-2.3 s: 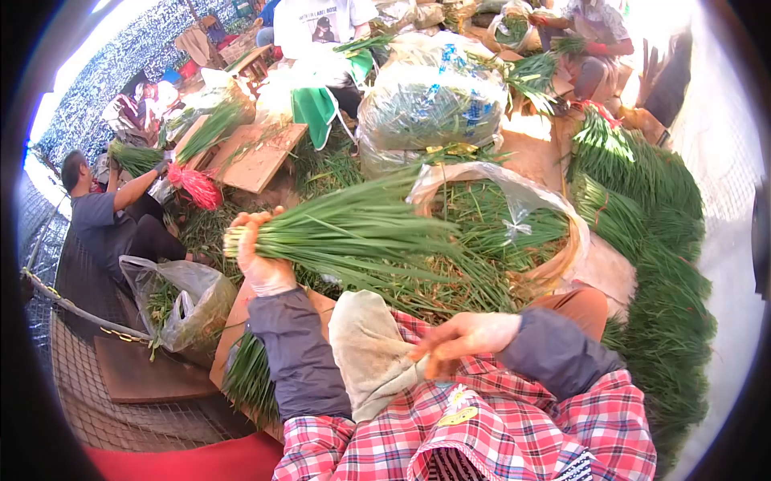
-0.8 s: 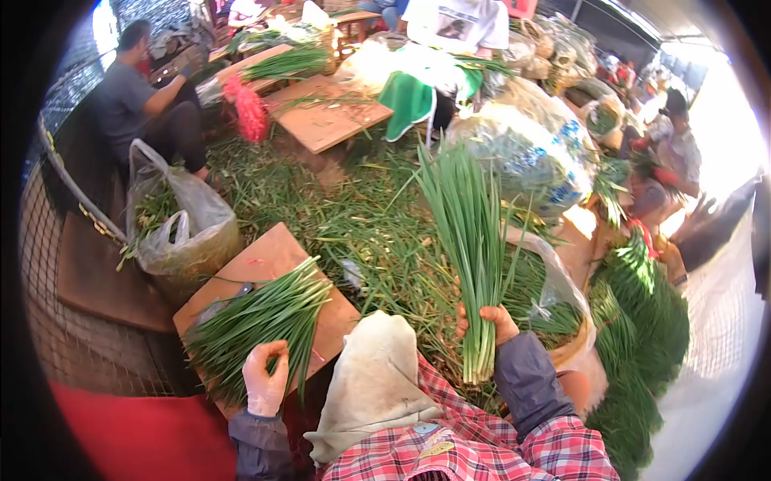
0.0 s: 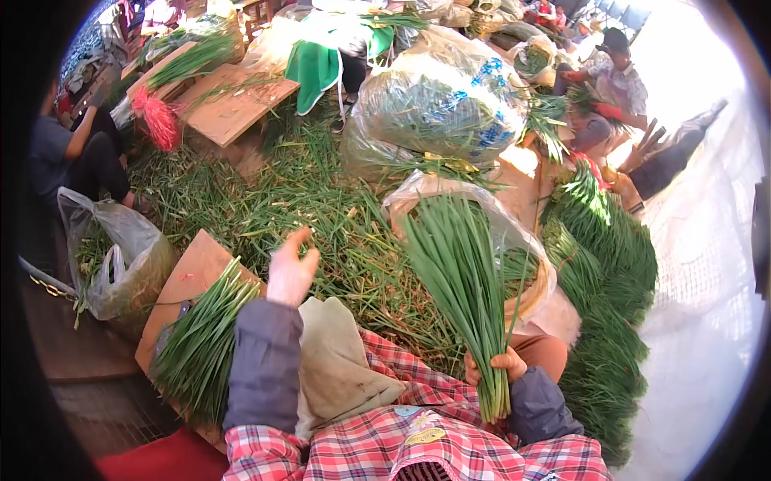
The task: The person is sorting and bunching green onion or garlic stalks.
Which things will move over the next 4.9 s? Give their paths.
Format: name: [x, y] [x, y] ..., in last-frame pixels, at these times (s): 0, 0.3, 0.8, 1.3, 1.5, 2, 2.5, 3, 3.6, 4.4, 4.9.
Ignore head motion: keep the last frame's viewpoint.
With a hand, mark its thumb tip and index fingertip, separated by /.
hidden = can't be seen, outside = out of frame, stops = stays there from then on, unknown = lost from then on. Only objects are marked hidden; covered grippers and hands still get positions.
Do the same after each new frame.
bunch of trimmed green stalks: [470, 295] [452, 287] [138, 333] [187, 331] [196, 322] [203, 317] hidden hidden hidden hidden hidden
open clear and orange plastic bag of stalks: [488, 247] [488, 247] [488, 247] [488, 247] [488, 247] [488, 247] [488, 247] [471, 238] [471, 236] [464, 240] [464, 240]
left hand: [313, 252]/[304, 229] [442, 338]/[430, 310] [174, 329]/[172, 301] [231, 352]/[184, 311] [238, 346]/[193, 305] [233, 334]/[199, 300] [233, 337]/[198, 294] [243, 345]/[211, 291] [260, 332]/[231, 274] [262, 321]/[231, 264] [268, 306]/[245, 255]
right hand: [498, 361]/[471, 353] [475, 355]/[458, 331] [229, 329]/[178, 294] [215, 323]/[194, 307] [225, 330]/[200, 302] [242, 257]/[247, 265] [405, 293]/[406, 285] [486, 283]/[486, 284] [512, 226]/[513, 225] unknown

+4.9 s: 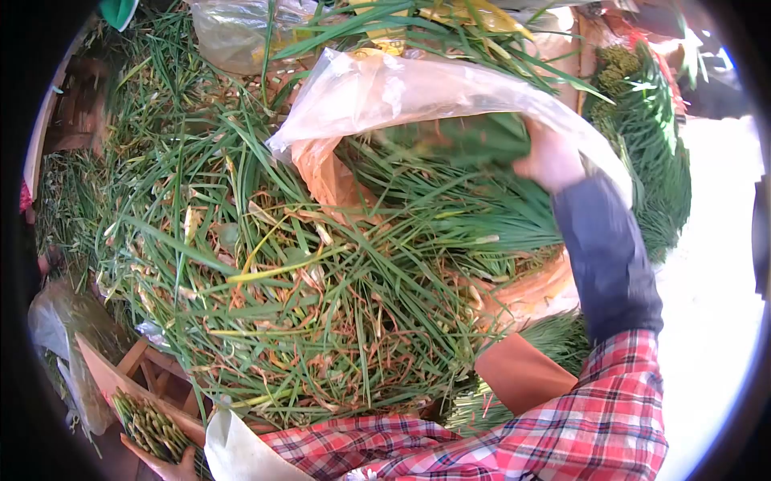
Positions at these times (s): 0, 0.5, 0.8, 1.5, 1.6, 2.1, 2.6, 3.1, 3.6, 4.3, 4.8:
bunch of green stalks with ragged ends: [470, 139] [474, 208] [480, 282] [464, 258] [480, 272] [661, 335] outside outside outside outside hidden
right hand: [512, 159]/[511, 113] [520, 250]/[545, 222] [518, 306]/[537, 277] [497, 265]/[514, 194] [527, 264]/[548, 194] [723, 314]/[732, 257] unknown

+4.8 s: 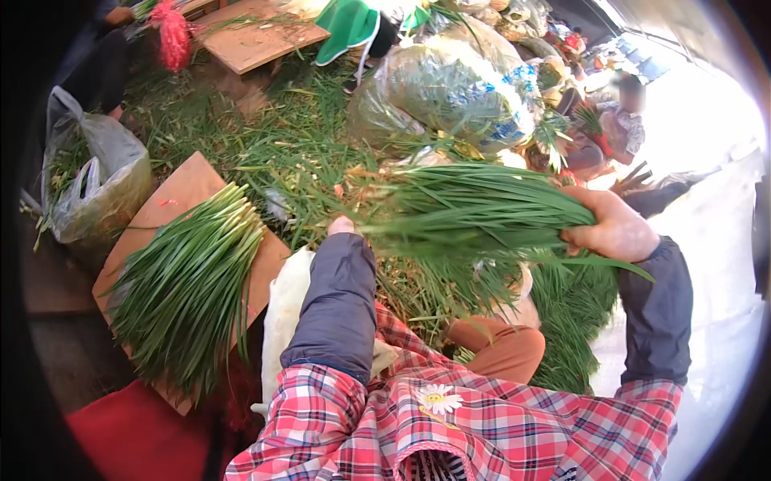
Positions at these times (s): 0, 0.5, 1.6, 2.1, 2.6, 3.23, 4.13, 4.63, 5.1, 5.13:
bunch of green stalks with ragged ends: [476, 210] [452, 274] [426, 292] [435, 284] [355, 308] [379, 334] [372, 305] [361, 319] [374, 322] [376, 320]
left hand: [358, 211]/[363, 213] [337, 181]/[329, 156] [429, 329]/[429, 337] [425, 350]/[417, 341] [327, 371]/[317, 340] [329, 381]/[344, 335] [339, 361]/[330, 350] [344, 375]/[334, 346] [353, 379]/[348, 348] [355, 378]/[350, 347]
right hand: [558, 239]/[539, 207] [491, 262]/[483, 232] [438, 296]/[407, 295] [453, 246]/[442, 243] [471, 283]/[474, 274] [438, 296]/[438, 282] [515, 261]/[503, 253] [393, 300]/[383, 277] [439, 287]/[434, 268] [429, 293]/[425, 271]

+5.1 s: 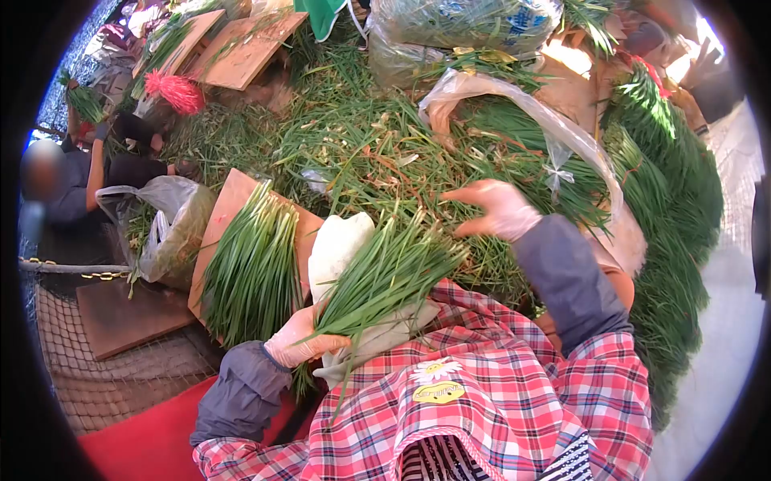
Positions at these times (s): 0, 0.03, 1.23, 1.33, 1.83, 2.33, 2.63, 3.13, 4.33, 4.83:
bunch of green stalks with ragged ends: [376, 283] [378, 280] [370, 277] [371, 276] [370, 272] [373, 273] [360, 271] [365, 270] [365, 266] [368, 293]
left hand: [348, 344]/[352, 312] [350, 343]/[353, 311] [349, 338]/[350, 330] [350, 336]/[350, 328] [351, 336]/[352, 323] [343, 340]/[348, 332] [348, 339]/[349, 336] [329, 328]/[347, 323] [334, 332]/[345, 359] [331, 357]/[333, 340]
right hand: [463, 228]/[456, 206] [445, 238]/[435, 214] [436, 245]/[444, 223] [435, 262]/[432, 241] [405, 256]/[407, 230] [446, 243]/[450, 212] [397, 236]/[393, 230] [430, 267]/[438, 230] [401, 269]/[396, 276] [455, 246]/[459, 212]

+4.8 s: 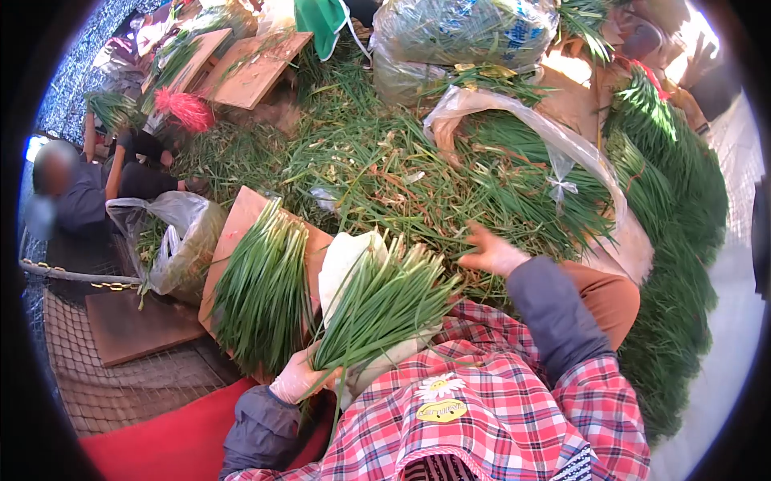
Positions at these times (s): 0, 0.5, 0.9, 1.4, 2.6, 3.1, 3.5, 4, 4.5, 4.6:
bunch of green stalks with ragged ends: [376, 307] [376, 322] [380, 330] [386, 337] [387, 337] [372, 321] [399, 283] [478, 219] [537, 200] [529, 215]
left hand: [340, 368]/[342, 352] [342, 371]/[338, 347] [340, 377]/[336, 339] [343, 387]/[341, 347] [321, 378]/[338, 337] [341, 378]/[344, 371] [380, 341]/[382, 356] [446, 297]/[434, 257] [446, 327]/[455, 261] [427, 303]/[448, 241]
right hand: [460, 260]/[463, 227] [422, 265]/[418, 257] [423, 289]/[418, 272] [436, 306]/[439, 293] [500, 272]/[489, 253] [513, 255]/[522, 251] [434, 333]/[433, 335] [525, 234]/[466, 203] [532, 228]/[504, 230] [525, 253]/[496, 251]

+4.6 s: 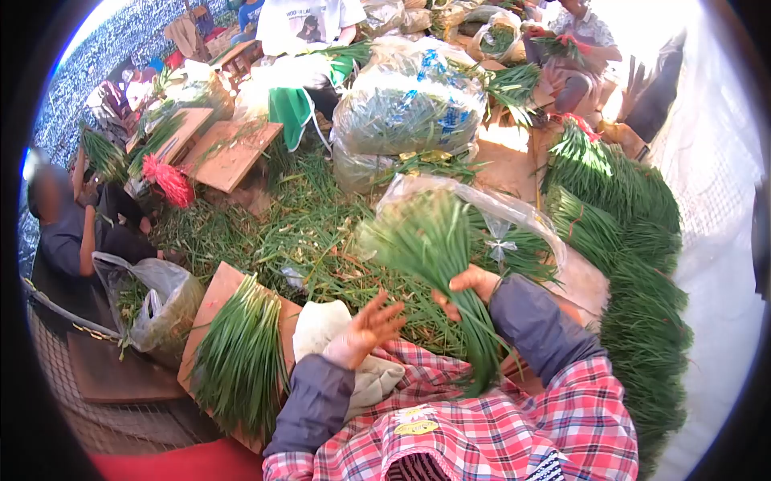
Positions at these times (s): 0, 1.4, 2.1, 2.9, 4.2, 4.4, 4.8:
bunch of green stalks with ragged ends: [448, 265] [403, 310] [401, 310] [366, 329] [361, 333] [359, 335] [361, 358]
left hand: [377, 335]/[393, 295] [388, 290]/[384, 269] [395, 376]/[400, 346] [361, 387]/[365, 368] [357, 392]/[355, 365] [351, 393]/[349, 364] [329, 400]/[330, 352]
right hand: [448, 292]/[429, 296] [396, 340]/[395, 310] [458, 231]/[443, 234] [417, 291]/[417, 286] [393, 297]/[391, 292] [421, 260]/[414, 264] [388, 329]/[385, 311]

